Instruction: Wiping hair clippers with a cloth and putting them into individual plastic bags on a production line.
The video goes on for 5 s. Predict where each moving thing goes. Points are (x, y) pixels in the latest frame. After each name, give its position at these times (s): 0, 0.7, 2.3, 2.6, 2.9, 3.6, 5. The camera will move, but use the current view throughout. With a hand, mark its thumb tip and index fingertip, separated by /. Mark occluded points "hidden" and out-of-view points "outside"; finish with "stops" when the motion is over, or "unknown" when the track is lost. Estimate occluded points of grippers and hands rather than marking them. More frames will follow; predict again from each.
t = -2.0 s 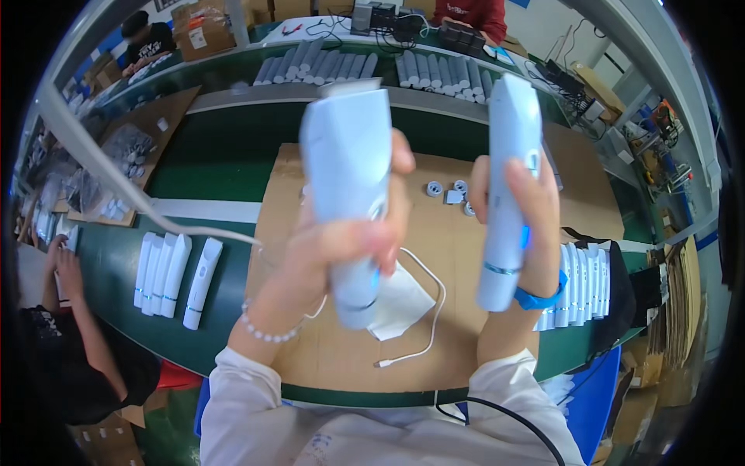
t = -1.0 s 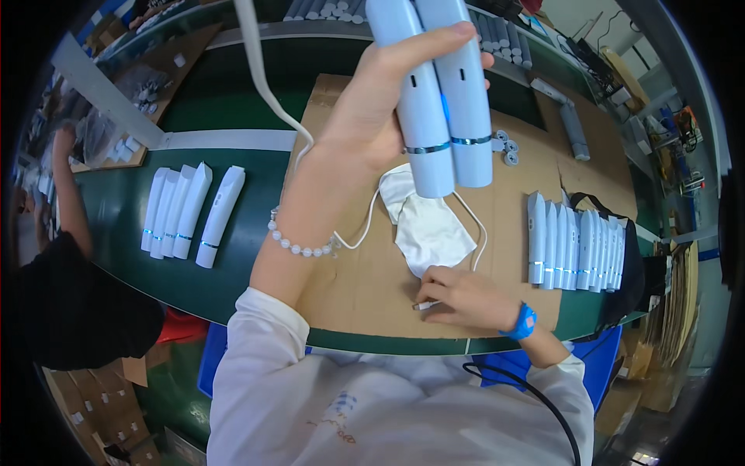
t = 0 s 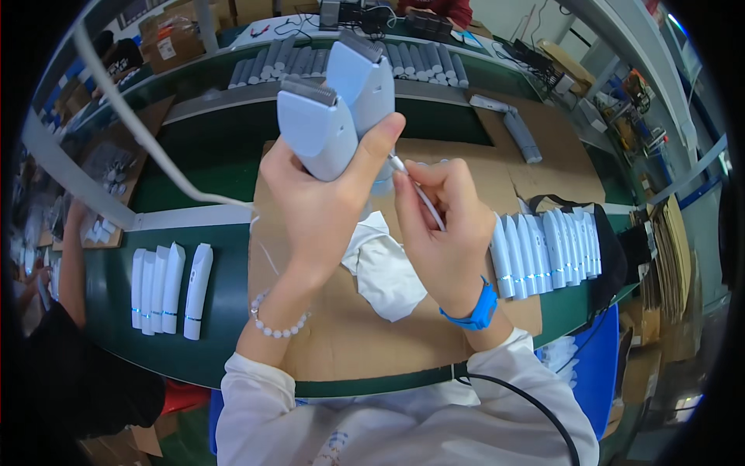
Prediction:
light blue hair clipper: (320, 140) (262, 202) (296, 152) (303, 176) (318, 191) (326, 225) (340, 143)
light blue hair clipper: (364, 99) (370, 171) (337, 108) (352, 122) (360, 135) (342, 167) (403, 152)
white charging cable: (428, 206) (432, 242) (405, 220) (406, 233) (412, 232) (363, 238) (364, 280)
left hand: (396, 129)/(356, 86) (401, 247)/(359, 76) (321, 101)/(299, 64) (389, 153)/(298, 63) (393, 177)/(321, 73) (350, 207)/(279, 96) (380, 128)/(370, 109)
right hand: (397, 179)/(415, 180) (381, 229)/(408, 193) (369, 207)/(379, 183) (372, 216)/(381, 198) (374, 222)/(384, 205) (366, 242)/(373, 222) (386, 211)/(424, 182)

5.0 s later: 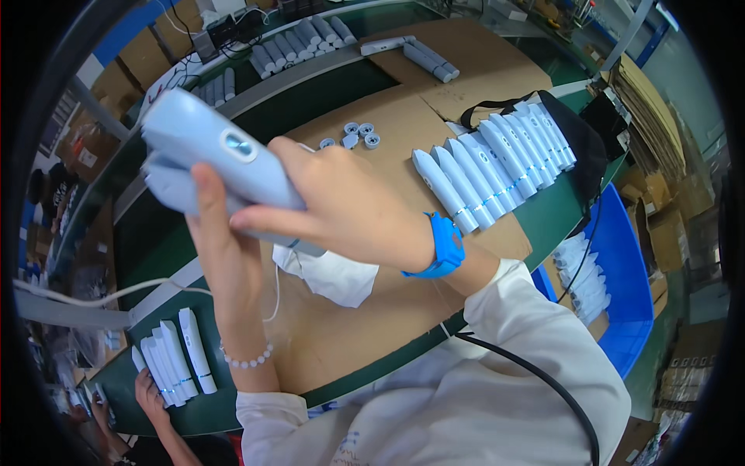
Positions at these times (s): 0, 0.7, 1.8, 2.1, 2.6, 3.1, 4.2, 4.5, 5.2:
light blue hair clipper: (184, 192) (195, 208) (219, 182) (240, 179) (225, 193) (240, 189) (153, 211) (170, 214) (196, 198)
light blue hair clipper: (239, 163) (212, 167) (260, 186) (284, 200) (266, 180) (285, 197) (163, 181) (178, 185) (210, 171)
white wiping cloth: (332, 274) (318, 263) (219, 159) (259, 123) (289, 90) (251, 104) (209, 270) (315, 206) (222, 185)
left hand: (190, 167)/(208, 138) (155, 163)/(196, 122) (272, 190)/(248, 139) (284, 183)/(263, 141) (241, 163)/(245, 147) (275, 163)/(270, 158) (125, 173)/(152, 160) (124, 168)/(159, 146) (165, 149)/(200, 130)
right hand: (242, 229)/(282, 174) (354, 284)/(341, 267) (245, 138)/(230, 110) (267, 96)/(257, 103) (331, 48)/(269, 56) (269, 87)/(255, 95) (263, 286)/(248, 276) (308, 90)/(287, 139) (255, 131)/(250, 157)

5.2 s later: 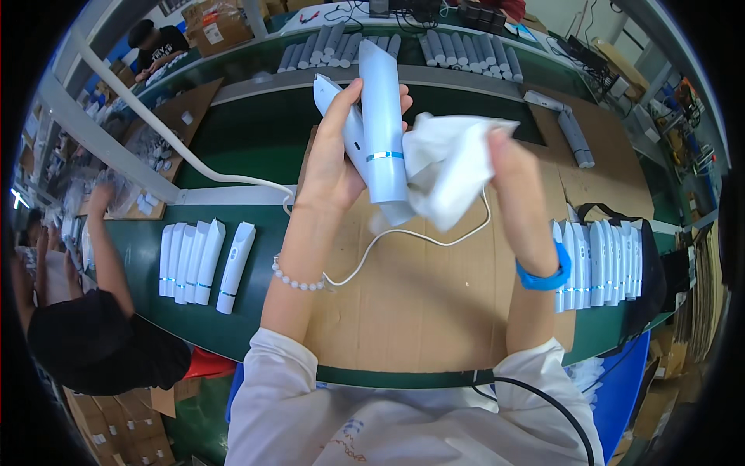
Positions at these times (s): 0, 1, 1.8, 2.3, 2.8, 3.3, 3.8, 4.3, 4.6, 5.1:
light blue hair clipper: (354, 140) (415, 157) (441, 189) (419, 147) (344, 103) (361, 144) (434, 188) (435, 183) (445, 198) (393, 200)
light blue hair clipper: (383, 126) (459, 191) (475, 215) (443, 179) (376, 120) (379, 119) (573, 208) (594, 261) stops
white wiping cloth: (448, 163) (472, 145) (515, 144) (513, 137) (388, 178) (462, 192) (510, 283) (560, 317) (563, 319) (584, 247)
left hand: (358, 76)/(389, 82) (471, 182)/(457, 109) (474, 236)/(484, 175) (416, 152)/(460, 145) (343, 89)/(413, 89) (345, 92)/(382, 78) (499, 208)/(474, 120) (482, 186)/(455, 141) (456, 154)/(453, 158) (342, 84)/(432, 145)
right hand: (492, 136)/(450, 146) (462, 155)/(471, 119) (538, 103)/(511, 120) (539, 113)/(516, 105) (383, 201)/(371, 178) (438, 144)/(437, 137) (534, 253)/(561, 213) (581, 278)/(596, 273) (598, 274)/(614, 274) (617, 244)/(662, 213)

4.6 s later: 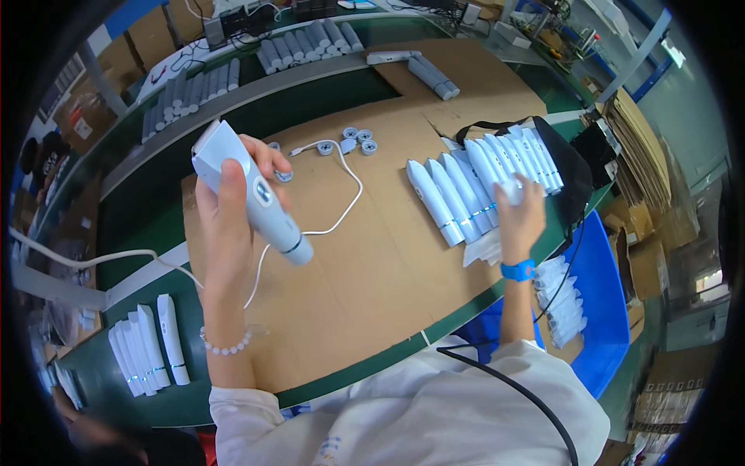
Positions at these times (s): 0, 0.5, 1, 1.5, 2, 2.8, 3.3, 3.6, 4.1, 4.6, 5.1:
light blue hair clipper: (254, 195) (222, 218) (217, 225) (250, 225) (268, 220) (239, 230) (218, 188) (230, 221) (196, 192) (183, 204) (206, 185)
white wiping cloth: (487, 242) (400, 166) (241, 251) (271, 201) (301, 203) (231, 159) (213, 224) (229, 157) (210, 276) (219, 325) (218, 245)
left hand: (225, 155)/(260, 155) (149, 145)/(231, 156) (152, 142)/(246, 134) (201, 137)/(277, 145) (232, 128)/(292, 150) (201, 131)/(253, 141) (183, 128)/(231, 121) (198, 127)/(245, 145) (155, 136)/(205, 152) (127, 147)/(173, 143) (166, 140)/(211, 124)
right hand: (499, 186)/(517, 178) (438, 142)/(465, 77) (232, 190)/(201, 190) (253, 180)/(230, 144) (280, 96)/(269, 122) (255, 168)/(216, 153) (244, 249)/(206, 245) (254, 172)/(219, 155) (236, 296)/(201, 292) (243, 337)/(218, 341) (235, 264)/(208, 246)

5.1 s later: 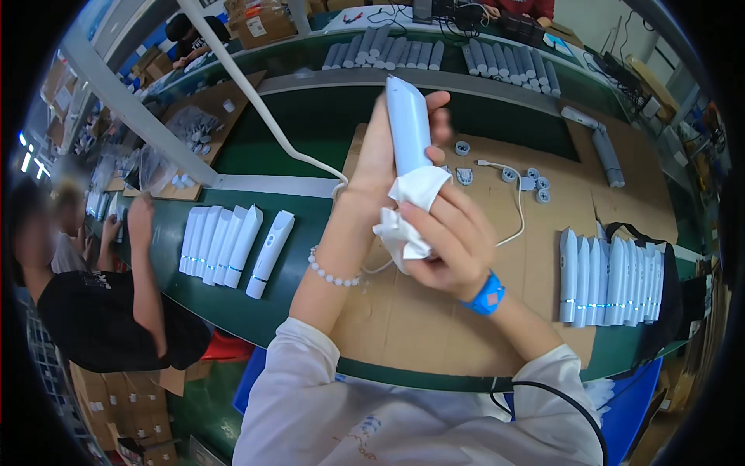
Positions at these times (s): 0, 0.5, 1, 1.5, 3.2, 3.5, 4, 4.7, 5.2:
light blue hair clipper: (411, 149) (425, 127) (461, 244) (469, 228) (455, 167) (366, 255) (310, 354) (358, 325) (360, 312)
white wiping cloth: (407, 213) (411, 165) (483, 173) (514, 166) (451, 257) (431, 254) (407, 251) stops
left hand: (390, 84)/(443, 98) (379, 81)/(439, 125) (511, 194)/(509, 161) (503, 158)/(511, 193) (419, 98)/(449, 120) (277, 167)/(322, 130) (245, 323)/(271, 299) (341, 401)/(330, 399) (401, 446)/(399, 447)
right hand: (407, 236)/(406, 211) (407, 221)/(412, 162) (477, 151)/(493, 144) (532, 118)/(509, 139) (423, 292)/(415, 269) (389, 286)/(390, 271) (368, 314)/(357, 303) (366, 353)/(360, 337) (367, 334)/(360, 312)

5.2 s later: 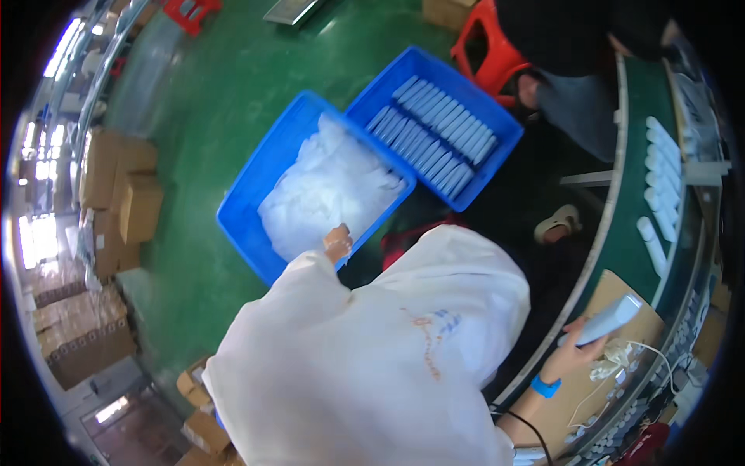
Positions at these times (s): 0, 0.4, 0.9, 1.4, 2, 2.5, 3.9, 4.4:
light blue hair clipper: (603, 323) (608, 323) (618, 332) (622, 340) (623, 347) (603, 346) outside (517, 452)
bunch of translucent plastic bags: hidden hidden hidden hidden (333, 197) (337, 143) (607, 383) (578, 386)
left hand: (347, 238)/(345, 234) (348, 236)/(342, 233) (326, 227)/(307, 206) (340, 234)/(328, 221) (337, 188)/(330, 191) (314, 134)/(313, 132) (611, 397)/(610, 410) (546, 441)/(550, 443)
right hand: (583, 319)/(598, 316) (591, 320)/(607, 317) (596, 326)/(608, 331) (600, 337)/(614, 343) (601, 339)/(610, 346) (587, 334)/(591, 336) outside (532, 445)/(534, 438)

